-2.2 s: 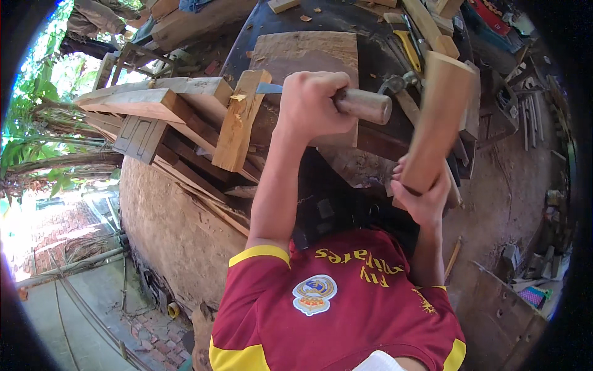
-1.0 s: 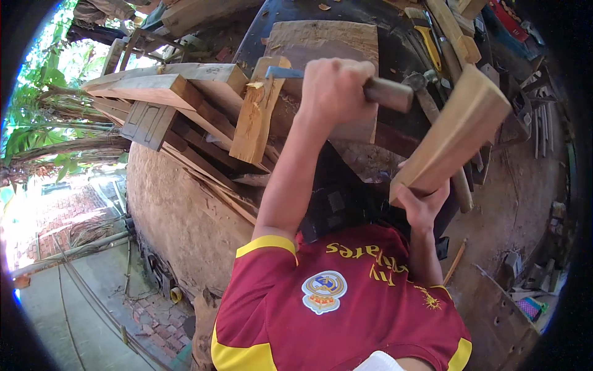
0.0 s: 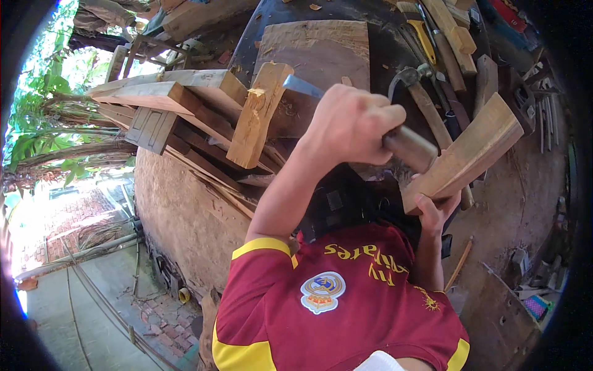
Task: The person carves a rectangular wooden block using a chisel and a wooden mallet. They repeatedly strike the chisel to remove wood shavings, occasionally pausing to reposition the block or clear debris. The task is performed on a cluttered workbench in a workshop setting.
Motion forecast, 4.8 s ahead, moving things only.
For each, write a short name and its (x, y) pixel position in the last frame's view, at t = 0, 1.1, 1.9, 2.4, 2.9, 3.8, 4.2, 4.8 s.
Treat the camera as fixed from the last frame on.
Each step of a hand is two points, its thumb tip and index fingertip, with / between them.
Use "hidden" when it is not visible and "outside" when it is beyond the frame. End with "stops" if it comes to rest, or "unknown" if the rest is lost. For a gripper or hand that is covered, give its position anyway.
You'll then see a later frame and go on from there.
chisel with wooden handle: (391, 139) (359, 90) (361, 74) (358, 75) (302, 22) (278, 73) (197, 27) (370, 164)
long wooden mallet block: (464, 154) (468, 159) (425, 109) (475, 137) (422, 123) (362, 80) stops
notched rectangular wooden block: (258, 114) (258, 112) (256, 112) (256, 112) (251, 110) (288, 98) (285, 90) (280, 90)
left hand: (380, 140)/(383, 120) (366, 91)/(356, 81) (363, 80)/(354, 70) (362, 78)/(349, 69) (325, 18)/(309, 25) outside (235, 9)/(220, 29) (354, 170)/(361, 152)
right hand: (422, 196)/(442, 161) (426, 199)/(447, 163) (404, 159)/(432, 131) (430, 164)/(451, 147) (400, 171)/(430, 128) (302, 127)/(308, 86) (306, 122)/(314, 82) (308, 119)/(313, 83)

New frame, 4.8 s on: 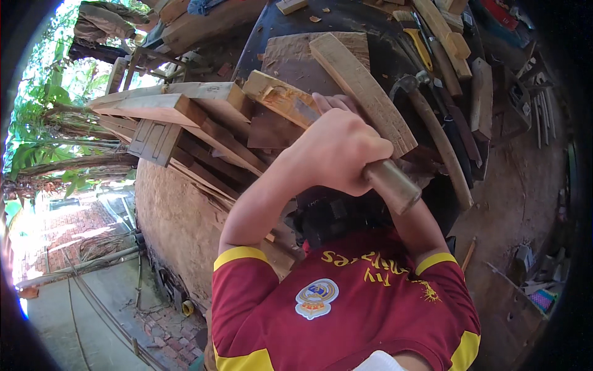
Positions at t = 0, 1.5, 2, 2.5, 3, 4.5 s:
chisel with wooden handle: (376, 171) (379, 162) (385, 158) (359, 144) (356, 133) (371, 136)
left hand: (361, 177)/(367, 160) (366, 169)/(370, 147) (368, 165)/(380, 147) (345, 149)/(352, 134) (302, 370)/outside (281, 365)/(396, 353)
right hand: (314, 129)/(317, 94) (345, 193)/(346, 160) (415, 186)/(429, 157) (370, 172)/(378, 142) (393, 175)/(400, 148) (410, 172)/(416, 147)

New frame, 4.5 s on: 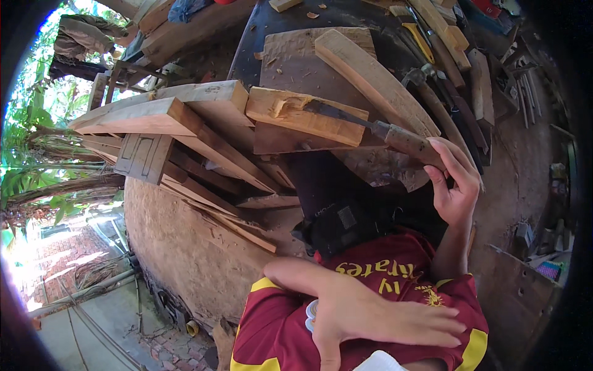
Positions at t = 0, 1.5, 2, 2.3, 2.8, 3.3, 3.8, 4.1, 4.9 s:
chisel with wooden handle: (387, 133) (392, 114) (395, 128) (389, 132) (381, 137) (384, 124) (370, 119) (372, 111) (409, 147)
long wooden mallet block: (378, 87) (378, 87) (378, 87) (378, 87) (378, 87) (378, 87) (378, 87) (378, 87) (397, 107)
notched rectangular wooden block: (306, 115) (307, 110) (309, 111) (308, 111) (307, 111) (321, 122) (306, 114) stops
left hand: outside/(458, 343) (366, 148)/(362, 130) (366, 150)/(363, 134) (367, 150)/(363, 135) (363, 148)/(359, 135) (347, 140)/(329, 100) (420, 151)/(448, 113) (422, 144)/(445, 113) (403, 152)/(419, 131)
right hand: (429, 166)/(435, 140) (441, 135)/(443, 111) (445, 157)/(450, 131) (433, 156)/(435, 135) (420, 166)/(423, 148) (429, 148)/(430, 126) (441, 154)/(440, 120) (419, 145)/(413, 109) (402, 167)/(413, 137)

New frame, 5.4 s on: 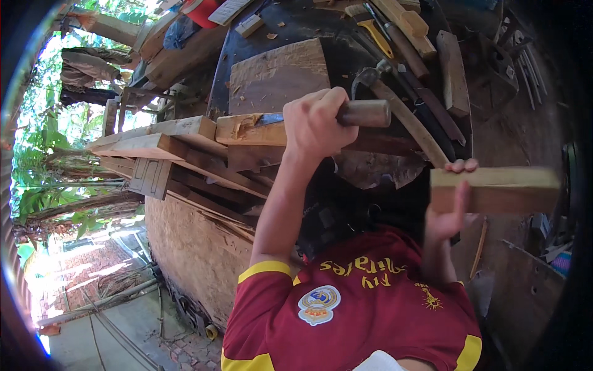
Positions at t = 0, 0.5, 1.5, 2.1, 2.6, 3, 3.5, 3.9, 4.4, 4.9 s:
chisel with wooden handle: (347, 113) (346, 112) (340, 99) (343, 102) (335, 96) (329, 100) (333, 98) (333, 96) stops
long wooden mallet block: (494, 190) (449, 189) (430, 143) (434, 157) (396, 137) (406, 138) (458, 160) (463, 167) (386, 133) (441, 136)
left hand: (347, 115)/(340, 109) (345, 111)/(338, 103) (350, 108)/(340, 63) (343, 103)/(337, 91) (341, 99)/(334, 84) (335, 105)/(329, 92) (340, 100)/(329, 89) (336, 101)/(329, 90) (339, 97)/(330, 86) (342, 97)/(329, 88)
right hand: (451, 183)/(460, 157) (393, 198)/(411, 172) (389, 208)/(404, 167) (399, 188)/(403, 165) (396, 191)/(394, 163) (396, 185)/(392, 161) (444, 187)/(428, 154) (439, 176)/(428, 150) (402, 176)/(396, 154) (436, 172)/(424, 149)

